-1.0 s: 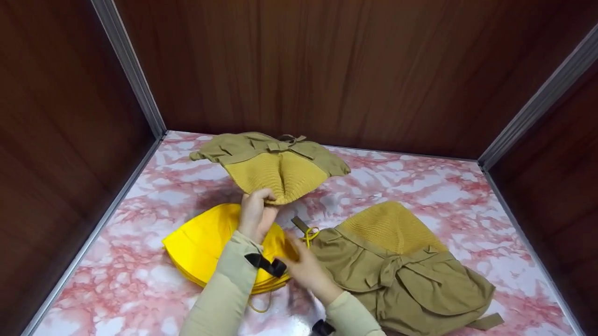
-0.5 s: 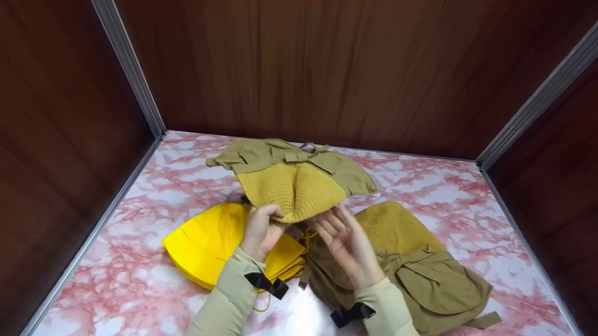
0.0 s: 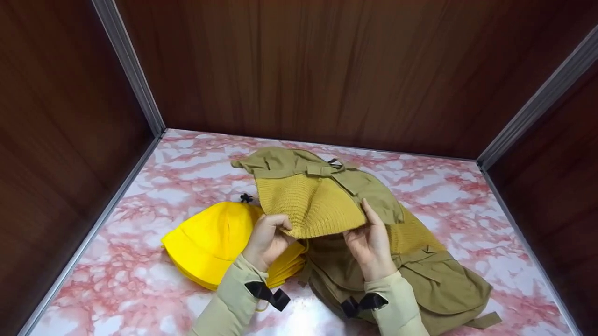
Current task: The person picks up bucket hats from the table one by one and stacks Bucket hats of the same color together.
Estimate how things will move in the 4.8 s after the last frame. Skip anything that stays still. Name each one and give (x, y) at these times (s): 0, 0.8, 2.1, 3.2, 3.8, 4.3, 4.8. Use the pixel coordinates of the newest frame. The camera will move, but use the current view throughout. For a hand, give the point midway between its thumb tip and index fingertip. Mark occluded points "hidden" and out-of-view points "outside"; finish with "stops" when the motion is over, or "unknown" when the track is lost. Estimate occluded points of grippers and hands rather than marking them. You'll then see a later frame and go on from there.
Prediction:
khaki bucket hat with mustard knit crown: (316, 189) (331, 192) (321, 204) (357, 196) (360, 196) (347, 205) (348, 209)
left hand: (292, 222) (313, 207) (298, 197) (291, 196) (315, 206) (298, 205) (293, 201)
right hand: (365, 197) (355, 205) unknown

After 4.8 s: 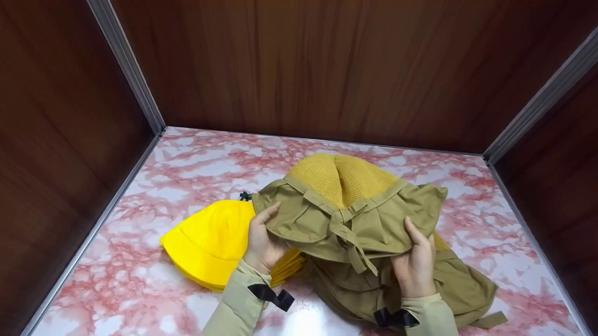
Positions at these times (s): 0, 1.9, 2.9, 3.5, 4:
khaki bucket hat with mustard knit crown: (348, 208) (418, 250) (399, 264) stops
left hand: (292, 200) (321, 219) (323, 227) (342, 218) (398, 240)

